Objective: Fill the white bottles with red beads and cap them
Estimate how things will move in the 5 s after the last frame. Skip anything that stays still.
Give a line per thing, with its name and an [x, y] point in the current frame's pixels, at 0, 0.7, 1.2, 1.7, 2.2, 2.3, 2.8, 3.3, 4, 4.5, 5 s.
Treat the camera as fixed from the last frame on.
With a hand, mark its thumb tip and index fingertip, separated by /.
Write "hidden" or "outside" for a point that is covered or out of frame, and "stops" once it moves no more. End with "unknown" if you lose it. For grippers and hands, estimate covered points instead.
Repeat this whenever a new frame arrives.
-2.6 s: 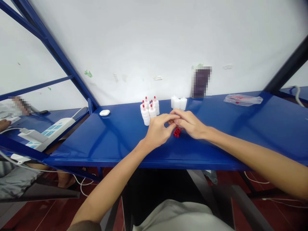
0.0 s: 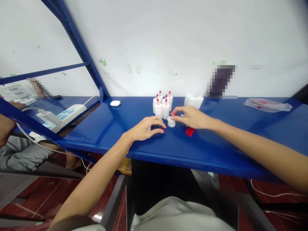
white nozzle cap: hidden [190, 121] [184, 117] [179, 113] [174, 110] [175, 113] hidden hidden hidden [172, 115] [172, 115]
white nozzle cap: hidden hidden hidden hidden hidden hidden hidden [192, 120] [181, 114] [174, 110] [173, 111]
left hand: [165, 132]/[167, 130] [171, 129]/[162, 133] [184, 125]/[179, 130] [182, 127]/[182, 129] [175, 107]/[166, 115] [175, 109]/[166, 115] [184, 113]/[175, 117] [190, 122]/[190, 121] [189, 121]/[191, 121] [177, 105]/[170, 106] [185, 125]/[186, 124]
right hand: [171, 118]/[172, 119] [183, 110]/[179, 115] [180, 122]/[179, 118] [182, 125]/[178, 120] [193, 108]/[188, 104] [195, 112]/[190, 108] [193, 116]/[186, 119] [191, 126]/[182, 117] [187, 120]/[181, 117] [193, 113]/[188, 113] [192, 109]/[191, 111]

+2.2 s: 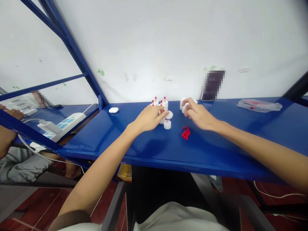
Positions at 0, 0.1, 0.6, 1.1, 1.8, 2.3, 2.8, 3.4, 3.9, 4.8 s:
white nozzle cap: hidden hidden hidden [186, 124] [176, 118] [169, 115] stops
white nozzle cap: hidden hidden hidden hidden hidden [191, 114] [194, 113] hidden hidden [166, 110]
left hand: [169, 113]/[161, 120] [170, 114]/[162, 121] [178, 118]/[170, 122] [184, 126]/[184, 126] [183, 125]/[185, 126] [172, 110]/[166, 111] [181, 129]/[183, 128] [185, 121]/[186, 117] [184, 124]/[187, 120] [169, 112]/[169, 111]
right hand: [187, 112]/[183, 109] [190, 116]/[185, 112] [188, 120]/[183, 123] [186, 130]/[177, 122] [182, 125]/[176, 121] [188, 117]/[184, 117] [187, 113]/[186, 115] [185, 117]/[184, 123] [184, 120]/[180, 122] [195, 104]/[196, 104]

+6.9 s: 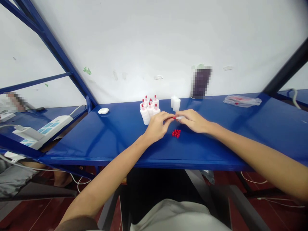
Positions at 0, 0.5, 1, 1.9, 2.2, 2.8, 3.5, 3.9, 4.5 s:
white nozzle cap: [180, 118] [166, 124] [154, 129] [156, 129] [156, 129] [156, 129] [156, 129] [156, 129] hidden
white nozzle cap: hidden hidden hidden hidden [149, 119] [155, 124] [156, 125] [156, 126] hidden
left hand: [173, 119]/[177, 117] [175, 121]/[180, 120] [151, 126]/[156, 127] [173, 125]/[179, 121] [154, 115]/[155, 113] [159, 119]/[162, 114] [175, 121]/[181, 120] [154, 114]/[155, 108] [171, 118]/[175, 117]
right hand: [180, 120]/[179, 122] [173, 119]/[178, 125] [174, 117]/[175, 123] [172, 122]/[169, 121] [174, 116]/[170, 112] [176, 120]/[170, 122] [173, 119]/[166, 118] [176, 119]/[169, 113] [172, 119]/[166, 117]

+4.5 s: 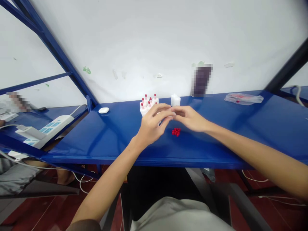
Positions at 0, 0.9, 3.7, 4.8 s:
left hand: [170, 117]/[173, 116] [169, 113]/[169, 114] [182, 118]/[190, 120] [218, 109]/[218, 111]
right hand: [172, 117]/[165, 116] [176, 108]/[176, 112] unknown

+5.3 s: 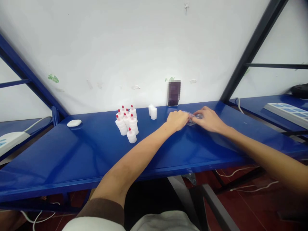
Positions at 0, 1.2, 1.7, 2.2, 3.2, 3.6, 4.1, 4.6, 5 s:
clear plastic bag with red print: [193, 119] [187, 111] stops
white nozzle cap: hidden [152, 125] [147, 131] [142, 132] [129, 129] [127, 130] [127, 131] [129, 131] [129, 132]
left hand: [187, 119]/[187, 118] [143, 135]/[142, 132] [143, 138]/[145, 137] [143, 137]/[147, 135] [134, 127]/[134, 129] [132, 127]/[132, 129] [130, 128]/[132, 130] [130, 130]/[132, 130] [134, 138]/[129, 131]
right hand: [192, 117]/[193, 117] [156, 131]/[151, 128] [140, 139]/[145, 132] [138, 136]/[141, 133] [173, 102]/[177, 102] [172, 102]/[177, 103] [175, 107]/[177, 106] [169, 102]/[181, 98] [167, 103]/[180, 98]

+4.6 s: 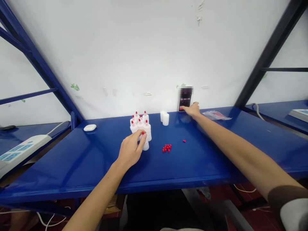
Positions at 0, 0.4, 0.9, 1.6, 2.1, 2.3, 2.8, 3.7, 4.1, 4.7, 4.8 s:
white nozzle cap: [146, 147] [145, 147] [140, 143] stops
white nozzle cap: hidden [145, 143] [140, 140] stops
white nozzle cap: hidden hidden hidden [142, 153] [150, 150] [147, 149] [148, 151] [141, 121] [139, 126] [137, 133] [137, 133]
small red tip cap: [184, 141] [184, 141] [184, 141] [170, 143] [157, 144] [156, 147] [156, 149] [143, 115] [140, 121] [136, 127] [136, 127]
left hand: [145, 135]/[146, 135] [148, 144]/[143, 137] [144, 143]/[134, 145] [148, 154]/[147, 143] [155, 155]/[151, 146] [153, 153]/[150, 143] [153, 156]/[151, 145] [130, 142]/[133, 142] [136, 146]/[134, 160] [159, 156]/[160, 153] [162, 155]/[161, 150]
right hand: [180, 107]/[192, 103] [178, 108]/[191, 103] [178, 111]/[177, 110] [184, 144]/[183, 141] [159, 145]/[157, 144] [157, 149]/[156, 148] [156, 151]/[154, 150] [146, 118]/[140, 120] [137, 127]/[134, 127] [166, 112]/[168, 112] [164, 116]/[166, 114]

